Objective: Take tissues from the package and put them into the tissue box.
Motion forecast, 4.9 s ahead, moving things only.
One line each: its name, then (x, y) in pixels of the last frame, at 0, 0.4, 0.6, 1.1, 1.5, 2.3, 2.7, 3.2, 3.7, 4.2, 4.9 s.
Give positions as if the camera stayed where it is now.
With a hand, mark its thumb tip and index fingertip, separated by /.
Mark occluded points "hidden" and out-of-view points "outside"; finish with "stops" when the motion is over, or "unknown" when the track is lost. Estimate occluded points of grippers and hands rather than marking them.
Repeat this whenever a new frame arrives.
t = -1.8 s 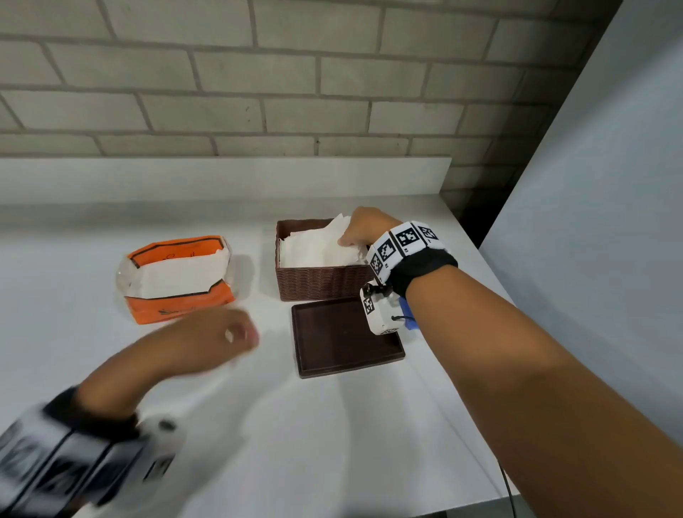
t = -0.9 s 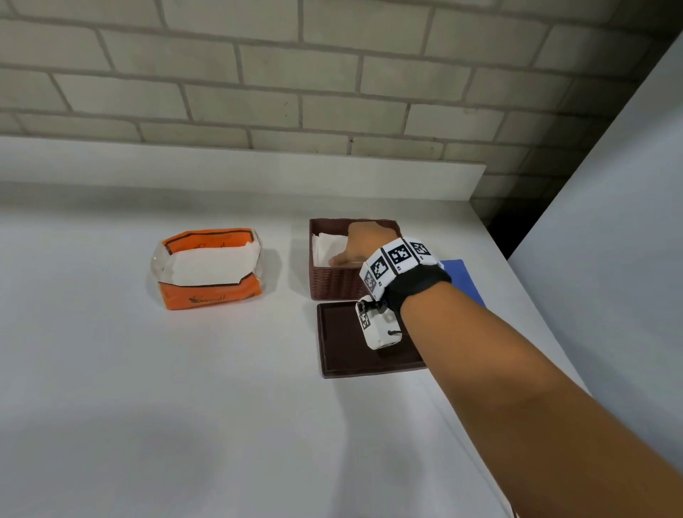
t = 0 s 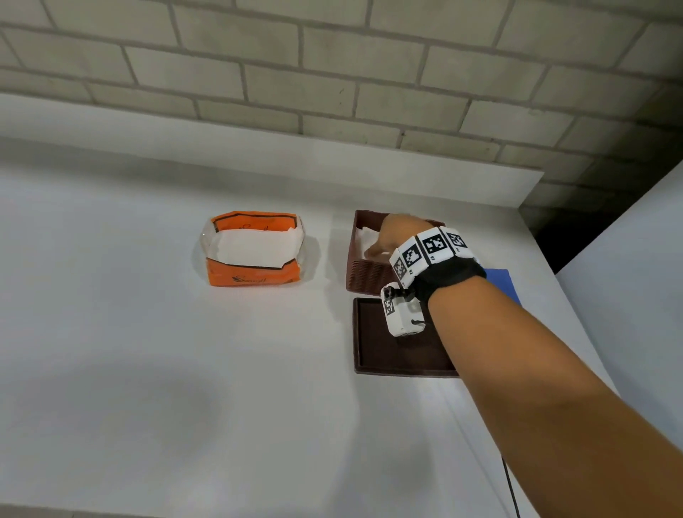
stack of white tissues: (256, 247) (256, 247) (256, 247) hidden hidden (261, 235) (240, 233) (284, 180) (344, 166) (383, 186) (422, 188)

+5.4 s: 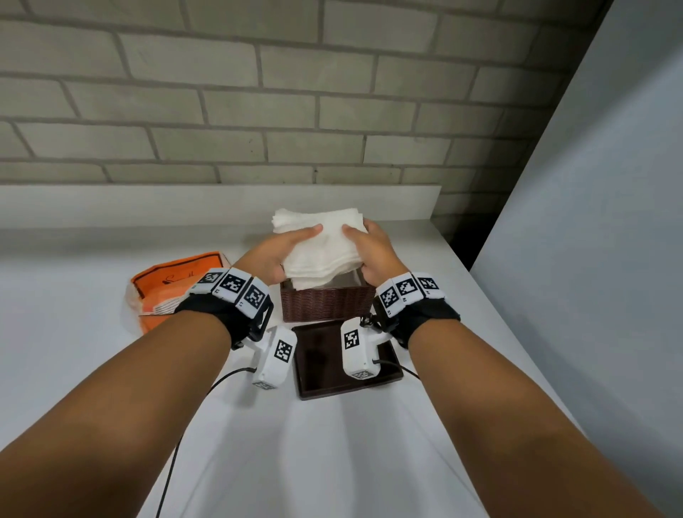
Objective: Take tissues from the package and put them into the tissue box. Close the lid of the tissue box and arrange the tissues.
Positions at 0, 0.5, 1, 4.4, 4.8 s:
stack of white tissues: (319, 246) (326, 260) (324, 266) hidden hidden
left hand: (321, 230)/(322, 237) (307, 244)/(295, 250) (303, 254)/(306, 246) unknown
right hand: (341, 227)/(354, 221) (355, 250)/(361, 239) (337, 253)/(339, 238) unknown

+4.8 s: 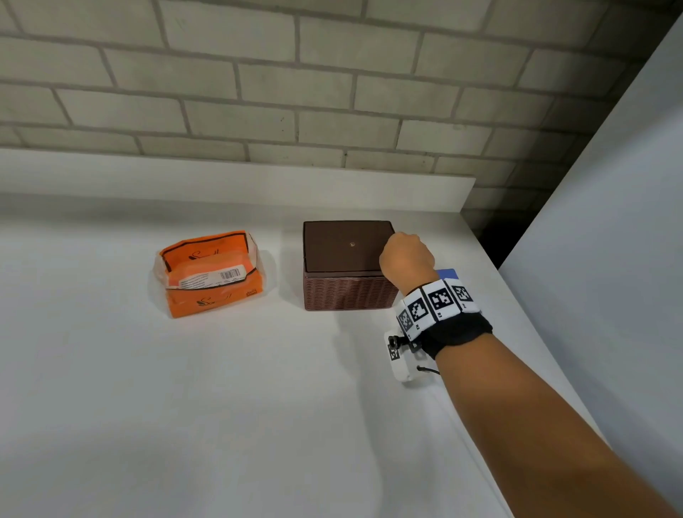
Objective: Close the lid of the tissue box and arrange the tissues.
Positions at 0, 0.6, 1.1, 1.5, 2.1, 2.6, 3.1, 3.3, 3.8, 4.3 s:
brown woven tissue box: (349, 272) (349, 272) (349, 272) (349, 272) (349, 272) (349, 272) (353, 272) (353, 255) (354, 256) (351, 275)

